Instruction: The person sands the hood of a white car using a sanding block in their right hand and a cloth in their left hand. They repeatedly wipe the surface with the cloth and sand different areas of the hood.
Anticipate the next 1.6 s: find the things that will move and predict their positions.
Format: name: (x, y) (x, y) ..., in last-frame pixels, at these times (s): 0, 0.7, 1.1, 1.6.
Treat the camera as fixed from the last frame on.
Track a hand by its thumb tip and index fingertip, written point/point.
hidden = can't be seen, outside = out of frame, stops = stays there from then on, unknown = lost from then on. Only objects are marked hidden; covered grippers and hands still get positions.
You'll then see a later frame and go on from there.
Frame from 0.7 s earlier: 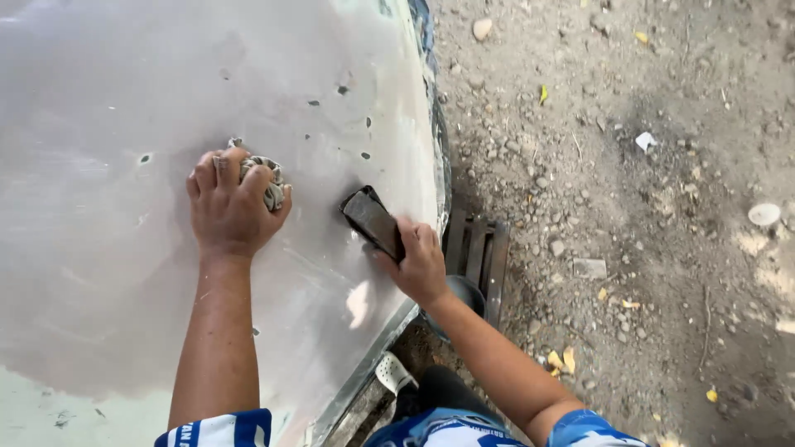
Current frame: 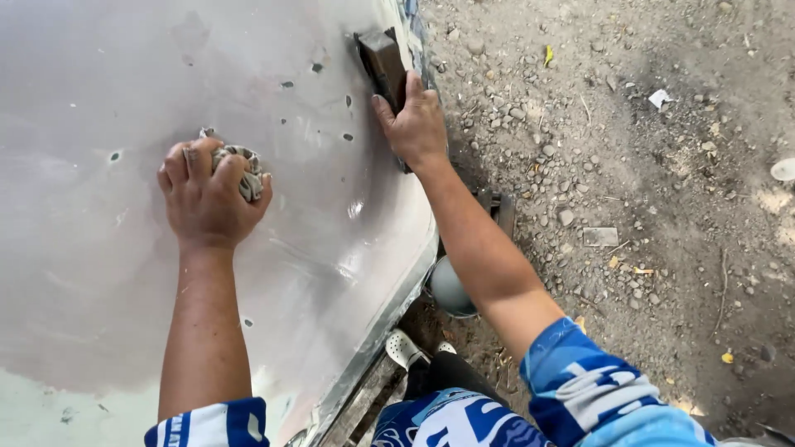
dark rectangular sanding block: (391, 97) (448, 300) (479, 286) (515, 270)
crumpled gray cloth: (236, 170) (281, 211) (427, 290) (488, 280)
left hand: (261, 178)/(241, 178) (278, 204)/(274, 206) (444, 285)/(432, 277) (406, 269)/(382, 237)
right hand: (373, 99)/(409, 74) (443, 298)/(449, 278) (480, 268)/(461, 264) (521, 246)/(494, 259)

